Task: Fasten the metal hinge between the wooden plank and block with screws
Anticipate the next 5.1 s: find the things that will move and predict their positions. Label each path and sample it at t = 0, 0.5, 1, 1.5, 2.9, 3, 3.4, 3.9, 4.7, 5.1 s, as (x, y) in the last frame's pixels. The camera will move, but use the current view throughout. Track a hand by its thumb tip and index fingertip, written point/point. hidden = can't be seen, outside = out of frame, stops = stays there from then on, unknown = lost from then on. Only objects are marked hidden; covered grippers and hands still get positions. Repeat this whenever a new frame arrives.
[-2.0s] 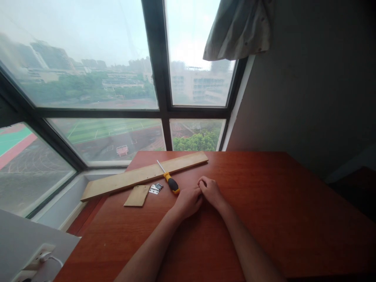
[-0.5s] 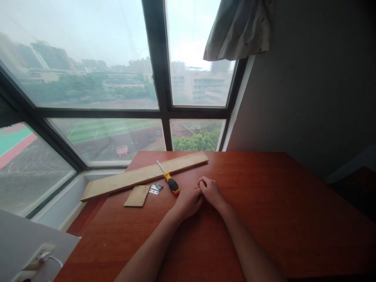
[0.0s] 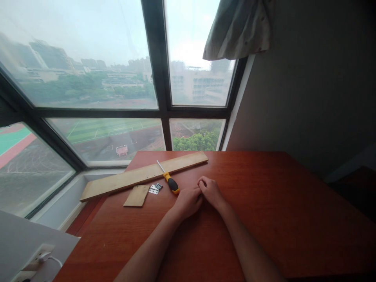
long wooden plank: (149, 173) (149, 173) (149, 173) (149, 173) (186, 175) (189, 177) (197, 184) stops
small wooden block: (136, 196) (136, 196) (136, 196) (136, 196) (136, 196) (136, 196) (136, 196) (136, 196) (161, 211) (181, 210)
yellow and black screwdriver: (169, 179) (169, 179) (169, 179) (169, 179) (213, 176) stops
metal hinge: (154, 190) (154, 190) (154, 190) hidden hidden hidden hidden hidden (177, 207) (196, 206)
small bunch of screws: (159, 186) (159, 186) (159, 186) hidden hidden hidden hidden hidden (175, 204) (194, 203)
left hand: (201, 197)/(204, 197) (202, 197)/(205, 197) (201, 198)/(205, 198) (173, 177)/(175, 177) (177, 176)/(176, 170) (179, 178)/(178, 172) (185, 185)/(184, 177) (182, 186)/(181, 176) (166, 215)/(169, 206) (185, 216)/(187, 207)
right hand: (201, 182)/(197, 186) (201, 182)/(198, 186) (201, 182)/(198, 186) (173, 180)/(175, 177) (210, 176)/(209, 179) stops

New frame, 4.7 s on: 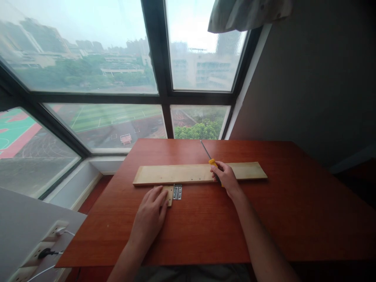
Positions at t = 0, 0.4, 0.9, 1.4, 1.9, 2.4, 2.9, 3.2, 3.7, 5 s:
small wooden block: (162, 196) (182, 196) (178, 196) stops
yellow and black screwdriver: (213, 164) (213, 164) (213, 165) (212, 165) (212, 164) (212, 164) (212, 164) (212, 164) (212, 164) (200, 175)
metal hinge: (177, 193) (196, 193) (198, 193) (198, 193) (199, 196) (198, 196) (200, 195) (203, 203) (202, 205) hidden
small bunch of screws: (176, 190) (195, 190) (198, 186) stops
left hand: (167, 200)/(169, 191) (186, 201)/(187, 193) (183, 199)/(185, 191) (195, 191)/(194, 190) (192, 192)/(195, 193) (192, 191)/(192, 192) (196, 201)/(199, 201) (199, 206)/(201, 206) (198, 207)/(200, 209) (181, 185)/(182, 185)
right hand: (211, 165)/(210, 164) (211, 166)/(210, 164) (210, 166)/(209, 164) (210, 166)/(209, 164) (209, 166)/(209, 164) (210, 166)/(209, 164) (210, 166)/(208, 164) (209, 166)/(208, 165) (210, 166)/(209, 165) (197, 185)/(202, 178)

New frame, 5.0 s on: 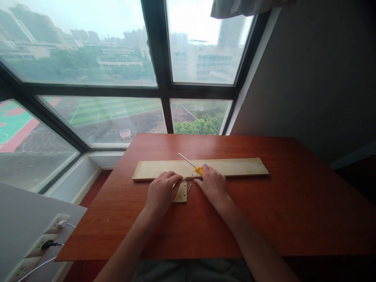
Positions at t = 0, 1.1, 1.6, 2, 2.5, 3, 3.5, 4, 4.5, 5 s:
yellow and black screwdriver: (200, 171) (210, 166) (210, 167) (210, 166) (211, 166) (214, 161) stops
single metal screw: (189, 189) hidden hidden (191, 187) (192, 175) (194, 162) (191, 172) (192, 173) hidden hidden
left hand: (181, 180)/(182, 180) (197, 177)/(195, 180) (194, 178)/(195, 178) (188, 185)/(187, 188) (196, 185)/(197, 188) (194, 164)/(195, 161) (194, 171)/(194, 171) (192, 174)/(194, 173) (198, 177)/(200, 175) (202, 184)/(203, 186)
right hand: (197, 180)/(202, 173) (207, 171)/(209, 168) (207, 171)/(209, 169) (208, 171)/(209, 169) (208, 170)/(209, 168) (211, 164)/(211, 166) stops

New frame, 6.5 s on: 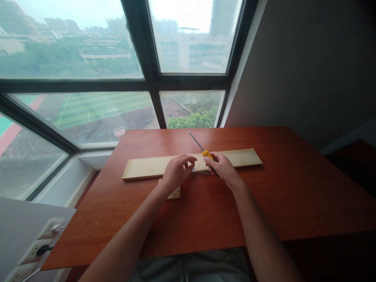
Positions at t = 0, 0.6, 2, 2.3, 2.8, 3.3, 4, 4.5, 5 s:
yellow and black screwdriver: (207, 155) (206, 155) (206, 155) (207, 154) (209, 154) (214, 142) (200, 149) (196, 151) (192, 152)
left hand: (192, 165)/(197, 164) (192, 166)/(196, 167) (193, 168)/(196, 169) (194, 168)/(197, 170) (187, 172)/(185, 157) stops
right hand: (204, 157)/(205, 159) (204, 158)/(204, 159) (204, 158)/(204, 158) (204, 158)/(204, 159) (210, 159)/(207, 159) (220, 144)/(219, 135) (199, 139)/(201, 130) (193, 142)/(196, 134) (187, 145)/(191, 137)

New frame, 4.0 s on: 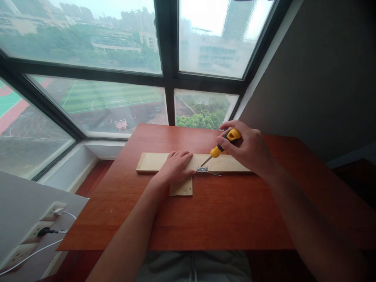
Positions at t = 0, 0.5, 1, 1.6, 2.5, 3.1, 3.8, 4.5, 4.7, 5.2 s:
yellow and black screwdriver: (218, 149) (214, 150) (210, 150) (213, 147) (205, 149) stops
right hand: (218, 139)/(220, 131) (213, 141)/(215, 134) (207, 143)/(210, 136) (211, 136)/(218, 133) (201, 137)/(202, 130) (205, 139)/(201, 130) (203, 136)/(206, 126) (207, 138)/(202, 130) (207, 139)/(198, 129) (208, 143)/(200, 127)

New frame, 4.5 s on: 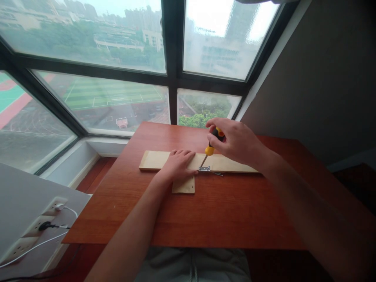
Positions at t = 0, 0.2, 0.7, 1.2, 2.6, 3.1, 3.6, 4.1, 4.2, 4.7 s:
right hand: (210, 137)/(206, 129) (210, 139)/(202, 128) (212, 143)/(204, 127) (213, 146)/(205, 129) (216, 147)/(207, 129) (216, 147)/(211, 133) (209, 139)/(206, 129) (211, 140)/(203, 124) (209, 140)/(205, 125) (212, 145)/(206, 127)

